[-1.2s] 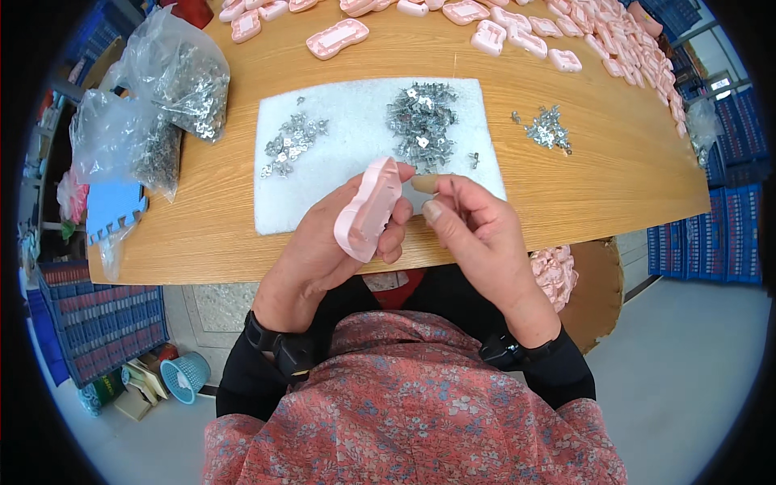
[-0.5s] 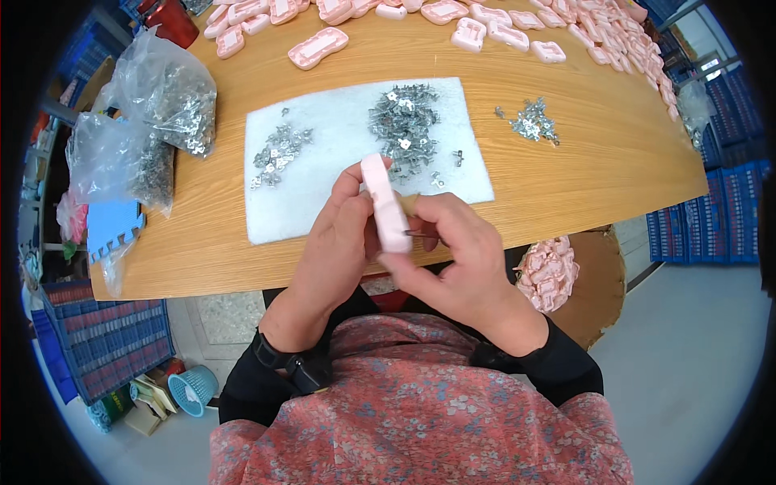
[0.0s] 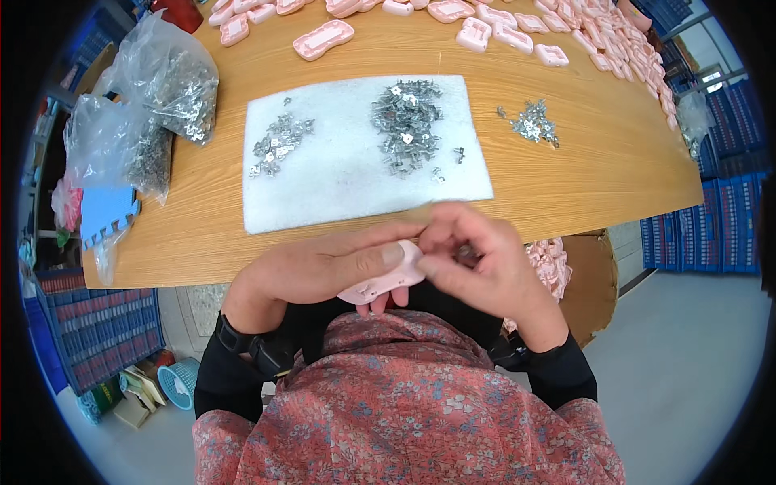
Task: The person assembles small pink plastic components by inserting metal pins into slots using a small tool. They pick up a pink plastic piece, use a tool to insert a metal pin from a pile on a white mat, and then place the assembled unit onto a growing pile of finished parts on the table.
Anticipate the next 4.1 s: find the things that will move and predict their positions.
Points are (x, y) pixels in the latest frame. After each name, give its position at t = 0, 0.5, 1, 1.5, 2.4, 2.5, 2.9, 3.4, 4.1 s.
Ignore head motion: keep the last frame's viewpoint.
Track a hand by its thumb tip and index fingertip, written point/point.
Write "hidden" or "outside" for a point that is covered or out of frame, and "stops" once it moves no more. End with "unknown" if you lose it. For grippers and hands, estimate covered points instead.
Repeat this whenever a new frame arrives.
pink plastic toy car shell: (383, 274) (333, 242) (330, 234) (326, 228) (322, 170) (321, 170) (323, 170) (324, 169) (335, 204)
small screwdriver: (462, 252) (427, 187) (397, 136) (386, 134) (429, 144) (425, 142) (388, 133) (409, 158) (391, 170)
small metal contact piece: hidden hidden hidden hidden hidden hidden hidden (361, 162) (348, 175)
left hand: (397, 242)/(427, 250) (319, 199)/(370, 199) (326, 208)/(362, 189) (329, 206)/(352, 177) (345, 160)/(340, 129) (344, 162)/(339, 129) (345, 161)/(340, 128) (350, 165)/(345, 124) (301, 150)/(366, 149)
right hand: (424, 261)/(424, 236) (407, 157)/(405, 144) (395, 147)/(394, 138) (388, 148)/(387, 134) (414, 147)/(409, 131) (407, 145)/(407, 133) (388, 149)/(396, 142) (375, 166)/(383, 152) (358, 180)/(366, 167)

